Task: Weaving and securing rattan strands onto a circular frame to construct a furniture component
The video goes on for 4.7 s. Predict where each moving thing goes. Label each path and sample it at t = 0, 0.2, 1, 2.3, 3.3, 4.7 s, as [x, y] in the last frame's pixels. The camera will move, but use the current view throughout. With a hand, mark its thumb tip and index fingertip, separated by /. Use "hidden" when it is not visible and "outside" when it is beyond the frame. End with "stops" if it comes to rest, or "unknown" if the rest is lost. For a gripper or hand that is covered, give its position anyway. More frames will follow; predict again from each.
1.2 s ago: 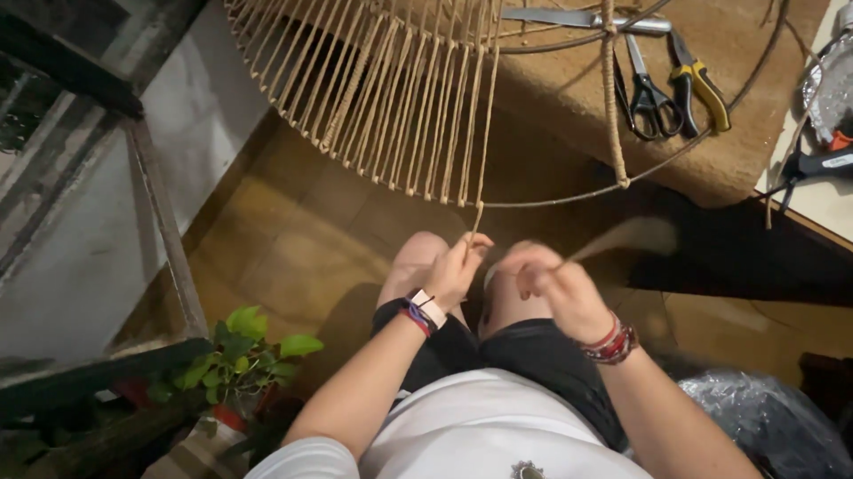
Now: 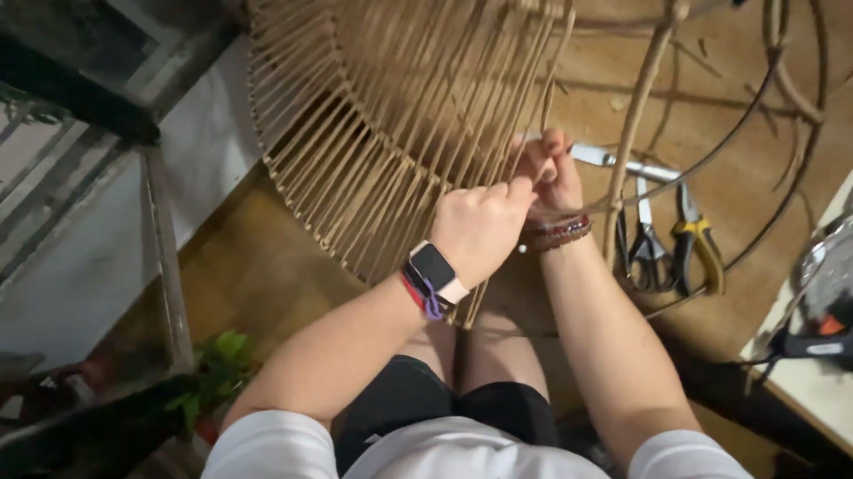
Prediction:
tan rattan strand: [540, 153] [529, 160] [545, 243] [518, 194] outside [571, 278]
left hand: [527, 193]/[518, 180] [514, 168]/[511, 171] [505, 333]/[485, 315] [511, 268]/[499, 240] outside [527, 220]/[546, 235]
right hand: [568, 140]/[553, 147] [532, 167]/[520, 165] [560, 308]/[535, 290] [554, 177]/[539, 176] outside [555, 335]/[555, 335]

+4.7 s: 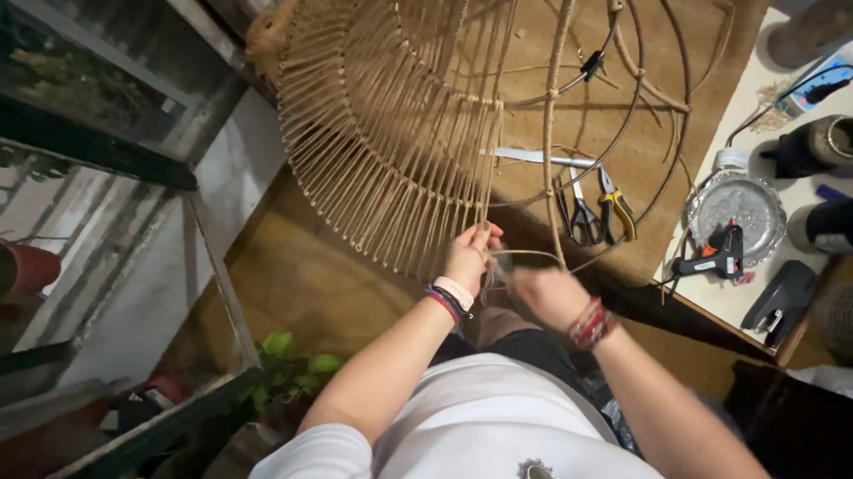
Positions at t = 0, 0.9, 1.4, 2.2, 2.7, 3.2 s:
tan rattan strand: [520, 253] [482, 214] [504, 231] [524, 234] [499, 247] [490, 336]
left hand: [489, 222]/[501, 229] [487, 221]/[500, 224] [506, 234]/[496, 226] [489, 242]/[499, 237] [479, 279]/[490, 303] [474, 302]/[476, 300]
right hand: [515, 288]/[516, 289] [531, 197]/[524, 194] [488, 199]/[493, 202] [531, 250]/[517, 263] [514, 305]/[509, 300] [520, 344]/[528, 347]

